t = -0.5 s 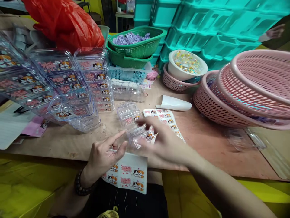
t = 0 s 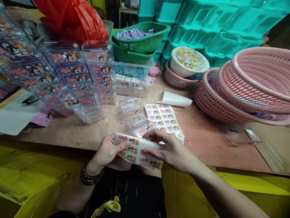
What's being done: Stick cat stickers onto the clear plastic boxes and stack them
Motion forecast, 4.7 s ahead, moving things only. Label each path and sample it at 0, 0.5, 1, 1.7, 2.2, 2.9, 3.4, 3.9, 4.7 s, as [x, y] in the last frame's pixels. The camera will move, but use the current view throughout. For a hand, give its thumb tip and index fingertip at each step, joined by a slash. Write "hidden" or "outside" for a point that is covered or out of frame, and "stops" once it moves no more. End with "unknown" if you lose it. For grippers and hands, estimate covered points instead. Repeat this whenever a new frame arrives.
cat sticker sheet: [138, 153] [143, 159] [135, 162] [114, 145] [115, 139] [116, 141] [115, 154] [124, 173] [108, 178]
clear plastic box: [140, 126] [140, 126] [140, 126] [140, 126] [140, 126] [140, 126] [140, 126] [140, 127] [138, 132]
cat sticker: hidden [132, 146] [147, 153] [130, 103] stops
left hand: [129, 143]/[129, 142] [136, 147]/[137, 146] [124, 146]/[128, 147] [122, 113]/[125, 114] [121, 110]/[123, 109] [125, 114]/[126, 104] [129, 122]/[119, 105] [134, 131]/[120, 118] [115, 131]/[119, 131]
right hand: [142, 150]/[144, 146] [141, 145]/[143, 149] [156, 144]/[154, 145] [132, 100]/[135, 99] [134, 99]/[134, 99] [136, 101]/[140, 96] [140, 101]/[145, 113] [141, 115]/[145, 126] [129, 143]/[124, 128]

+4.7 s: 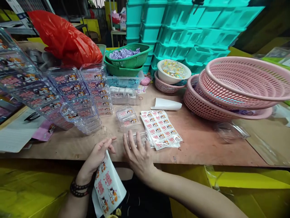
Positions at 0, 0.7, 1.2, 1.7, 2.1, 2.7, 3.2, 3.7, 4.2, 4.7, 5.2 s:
cat sticker sheet: [108, 187] [137, 171] [143, 177] [143, 178] [143, 179] [138, 176] [135, 177] [142, 189] [121, 173] [119, 172] [119, 172]
cat sticker: hidden hidden hidden hidden [143, 167] [135, 179] [134, 170] [148, 155] [134, 142] stops
left hand: [113, 138]/[117, 139] [130, 156]/[128, 151] [138, 159]/[137, 159] [139, 162]/[140, 162] [136, 163]/[140, 160] [129, 170]/[132, 177] [127, 160]/[135, 170] [123, 165]/[129, 168] [122, 152]/[125, 149] [122, 150]/[126, 146] [122, 149]/[126, 146]
right hand: [127, 150]/[121, 135] [141, 163]/[144, 158] [142, 165]/[143, 163] [143, 162]/[142, 164] [150, 159]/[146, 160] [147, 180]/[145, 188] [145, 177]/[134, 181] [152, 157]/[153, 157] [133, 138]/[140, 141] stops

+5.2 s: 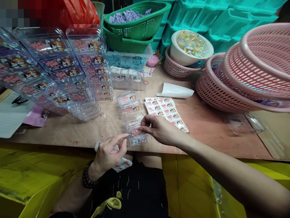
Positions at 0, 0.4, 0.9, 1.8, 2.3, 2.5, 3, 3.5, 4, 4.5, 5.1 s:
cat sticker sheet: [121, 163] [119, 163] [118, 164] [128, 166] [137, 170] [132, 168] [115, 173] [119, 150] stops
cat sticker: hidden hidden hidden hidden hidden [138, 156] [135, 118] [132, 117] stops
left hand: [124, 140]/[128, 136] [131, 143]/[135, 133] [131, 144]/[135, 132] [114, 142]/[119, 136] [130, 159]/[128, 157] [129, 156]/[130, 158] [112, 142]/[114, 150] [120, 127]/[123, 124] [120, 125]/[124, 122] [121, 124]/[124, 122] [123, 125]/[129, 117]
right hand: [139, 127]/[142, 130] [139, 127]/[143, 130] [143, 130]/[144, 119] [127, 175]/[133, 162] [140, 160]/[138, 161] [147, 162]/[136, 159] [133, 116]/[142, 118] [129, 114]/[136, 116] [129, 114]/[136, 114] [129, 116]/[134, 115] [130, 116]/[132, 116]

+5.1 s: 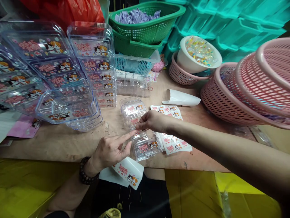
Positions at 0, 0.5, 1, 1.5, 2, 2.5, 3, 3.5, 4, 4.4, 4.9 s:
cat sticker sheet: [125, 173] [123, 173] [124, 175] [124, 177] [122, 179] [122, 178] [122, 178] [122, 178] [122, 176] stops
left hand: [128, 141]/[134, 131] [130, 142]/[136, 132] [131, 143]/[137, 134] [133, 142]/[136, 130] [136, 139]/[134, 128] [136, 137]/[135, 128] [136, 137]/[135, 128] [137, 138]/[133, 128] [134, 143]/[131, 126] [133, 142]/[133, 126] [134, 142]/[134, 128]
right hand: [135, 128]/[139, 130] [143, 129]/[141, 124] [147, 129]/[146, 123] [149, 128]/[148, 122] [147, 129]/[148, 122] [146, 129]/[147, 121] [150, 127]/[152, 120] [151, 124]/[154, 118] [150, 126]/[153, 121] stops

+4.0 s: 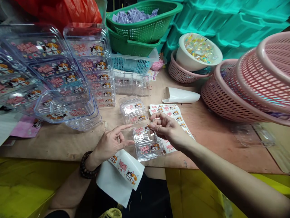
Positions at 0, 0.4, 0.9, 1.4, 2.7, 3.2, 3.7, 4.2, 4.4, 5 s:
cat sticker sheet: [121, 174] [121, 173] [121, 173] [121, 174] [122, 174] [121, 173] [120, 173] [120, 173] [128, 177] [138, 190]
left hand: [133, 141]/[130, 125] [132, 141]/[132, 125] [133, 141]/[133, 127] [134, 143]/[135, 129] [135, 144]/[136, 126] [134, 144]/[137, 133] [134, 141]/[138, 132] [135, 142]/[139, 133] [134, 146]/[135, 133] [137, 175]/[135, 172]
right hand: [148, 125]/[152, 119] [147, 125]/[152, 120] [147, 126]/[152, 120] [146, 125]/[152, 120] [146, 126]/[152, 120] [147, 127]/[151, 122] [151, 127]/[147, 119] [152, 139]/[147, 131] [153, 165]/[149, 142] [150, 181]/[154, 179]

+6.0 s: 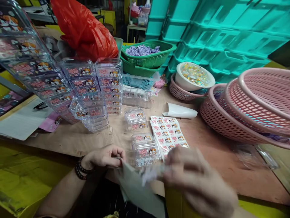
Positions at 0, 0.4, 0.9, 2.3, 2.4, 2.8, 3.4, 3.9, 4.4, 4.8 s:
cat sticker sheet: [138, 189] [105, 169] hidden hidden [123, 202] outside outside outside outside outside
clear plastic box: [145, 150] [145, 150] [145, 150] [142, 148] [141, 148] [143, 154] [141, 153] stops
cat sticker: [138, 126] [137, 126] [141, 119] hidden hidden hidden hidden hidden hidden hidden
cat sticker: [152, 174] [142, 93] hidden [175, 153] [165, 161] [162, 175] [142, 162] [140, 162] [140, 161] [140, 157]
left hand: [124, 166]/[120, 166] [121, 130]/[122, 139] unknown
right hand: [166, 163]/[158, 156] [132, 115]/[139, 92] [133, 125]/[153, 97] [158, 166]/[178, 183] [156, 173]/[168, 178] [176, 181]/[171, 176] [145, 160]/[147, 157] [142, 160]/[145, 156] [141, 158]/[144, 157] [142, 156]/[145, 157]

